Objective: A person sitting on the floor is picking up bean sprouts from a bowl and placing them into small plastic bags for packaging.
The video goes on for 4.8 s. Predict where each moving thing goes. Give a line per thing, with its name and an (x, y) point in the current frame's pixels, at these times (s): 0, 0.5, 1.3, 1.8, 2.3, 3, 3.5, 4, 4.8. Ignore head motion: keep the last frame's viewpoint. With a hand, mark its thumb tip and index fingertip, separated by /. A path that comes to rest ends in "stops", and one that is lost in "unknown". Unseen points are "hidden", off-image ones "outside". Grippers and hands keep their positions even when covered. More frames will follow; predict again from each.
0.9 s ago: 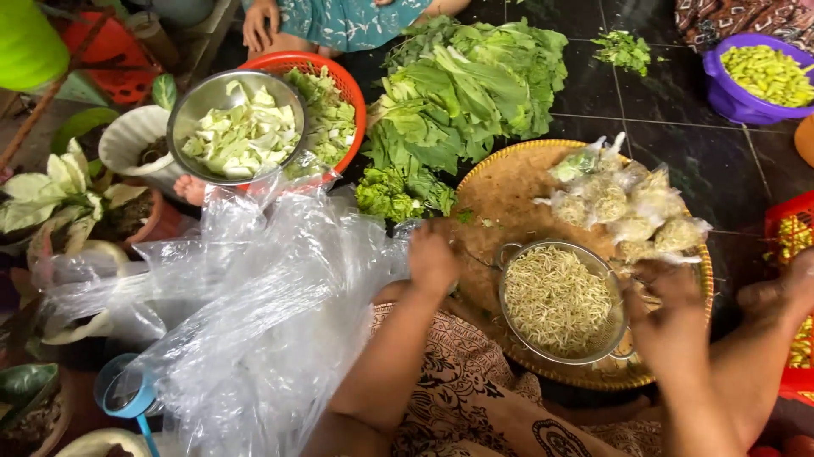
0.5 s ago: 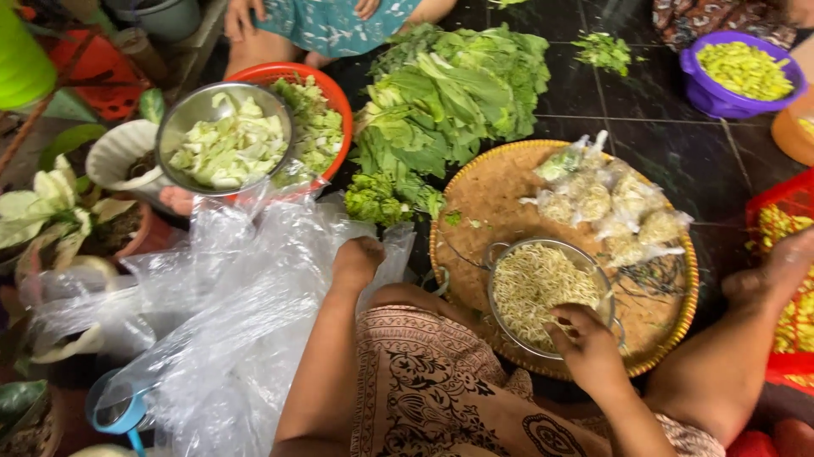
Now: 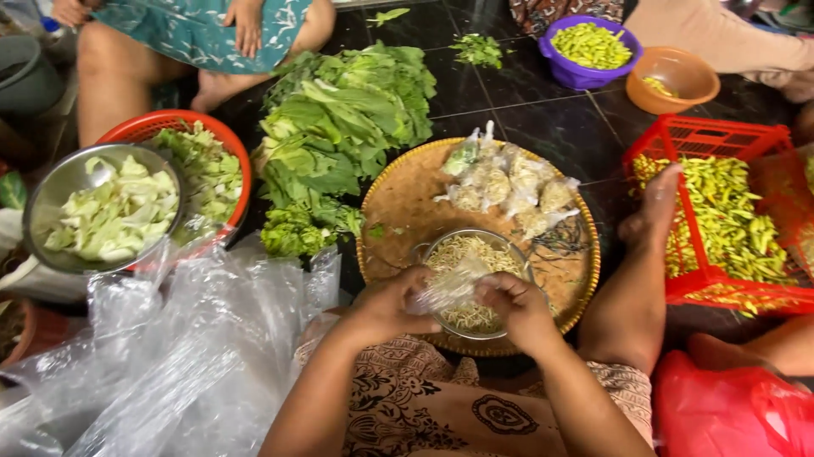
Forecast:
small clear plastic bag: (446, 287) (423, 267) (469, 279) (472, 284) (464, 290) (465, 291) (455, 279) (456, 285) (438, 320)
left hand: (438, 324)/(431, 274) (390, 294)/(383, 286) (458, 325)/(453, 298) (446, 310)/(446, 308) (464, 331)/(459, 317) (453, 322)/(454, 314) (452, 326)/(453, 306) (433, 303)/(436, 297) (444, 313)/(448, 276)
right hand: (484, 293)/(477, 287) (542, 265)/(568, 244) (480, 310)/(481, 308) (448, 325)/(466, 302) (486, 311)/(478, 296) (479, 303)/(474, 303) (482, 310)/(469, 307) (451, 324)/(440, 317) (453, 329)/(442, 316)

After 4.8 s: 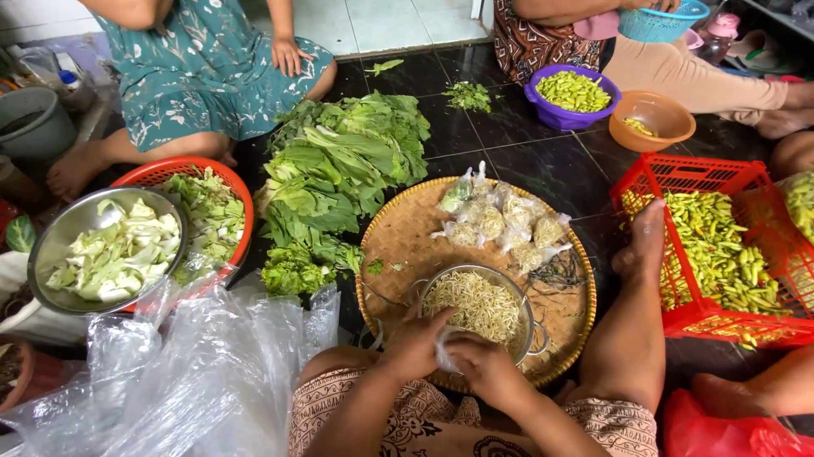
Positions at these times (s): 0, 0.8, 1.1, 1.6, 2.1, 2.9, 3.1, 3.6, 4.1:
small clear plastic bag: (445, 352) (421, 312) (426, 315) (433, 311) (457, 309) (446, 288) (449, 293) (446, 286) (433, 310)
handful of bean sprouts: hidden hidden hidden (469, 290) (468, 304) (481, 290) (479, 299) (487, 293) (468, 302)
left hand: (450, 344)/(453, 307) (416, 315)/(408, 282) (421, 317)/(413, 284) (417, 321)/(416, 284) (445, 316)/(450, 276) (468, 308)/(460, 300) (468, 313)/(463, 306) (470, 323)/(462, 308) (461, 325)/(462, 322)
right hand: (460, 360)/(449, 347) (432, 326)/(434, 290) (442, 319)/(444, 299) (474, 305)/(479, 282) (475, 320)/(465, 289) (484, 305)/(498, 283) (480, 316)/(496, 289) (483, 310)/(503, 286) (485, 319)/(488, 293)

